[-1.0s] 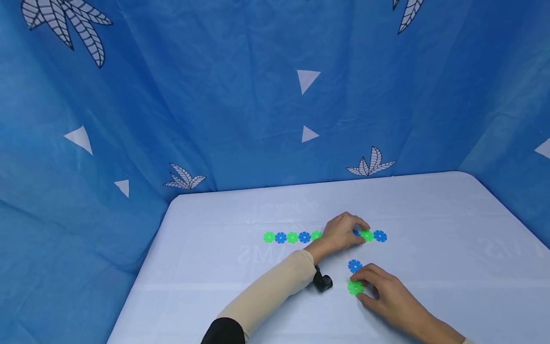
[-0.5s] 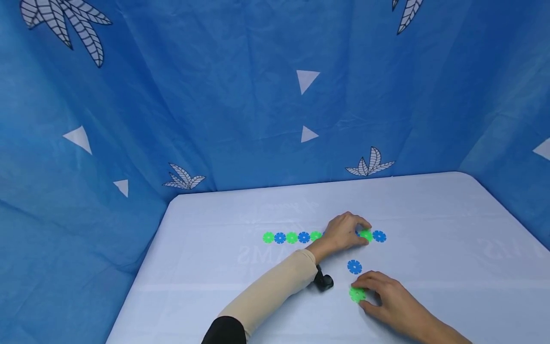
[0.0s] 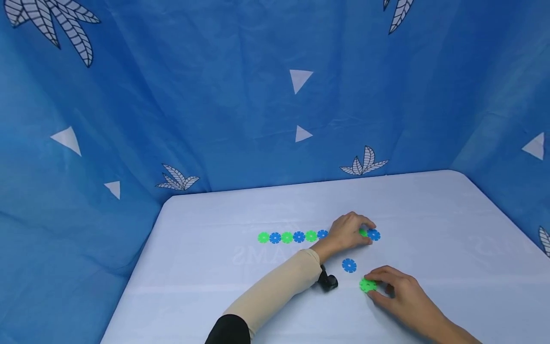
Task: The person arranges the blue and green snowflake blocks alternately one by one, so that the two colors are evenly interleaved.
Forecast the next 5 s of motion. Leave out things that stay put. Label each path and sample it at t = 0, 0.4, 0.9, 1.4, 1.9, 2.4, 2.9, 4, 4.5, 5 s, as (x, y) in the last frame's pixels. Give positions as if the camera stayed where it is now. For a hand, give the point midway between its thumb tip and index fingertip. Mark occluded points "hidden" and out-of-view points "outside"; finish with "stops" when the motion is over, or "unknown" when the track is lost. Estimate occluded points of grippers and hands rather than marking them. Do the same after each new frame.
green snowflake block: (368, 285) (387, 258) (392, 241) (388, 234) stops
right hand: (367, 289) (388, 263) (394, 244) (390, 237) (391, 237) (391, 247) (367, 265) (350, 270) (350, 275) (356, 277)

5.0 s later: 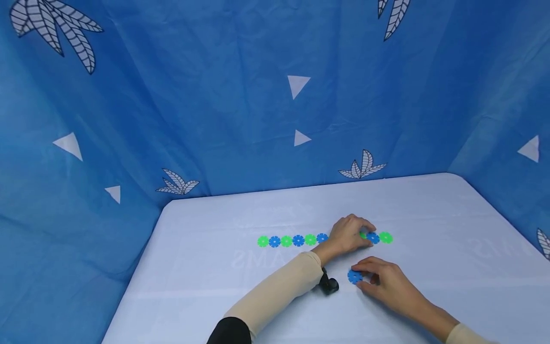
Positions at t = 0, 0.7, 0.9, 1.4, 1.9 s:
blue snowflake block: (355, 276) (395, 260) (401, 249) (401, 235) (399, 235)
left hand: (376, 239) (388, 240) stops
right hand: (355, 279) (397, 263) (404, 253) (405, 240) (405, 241)

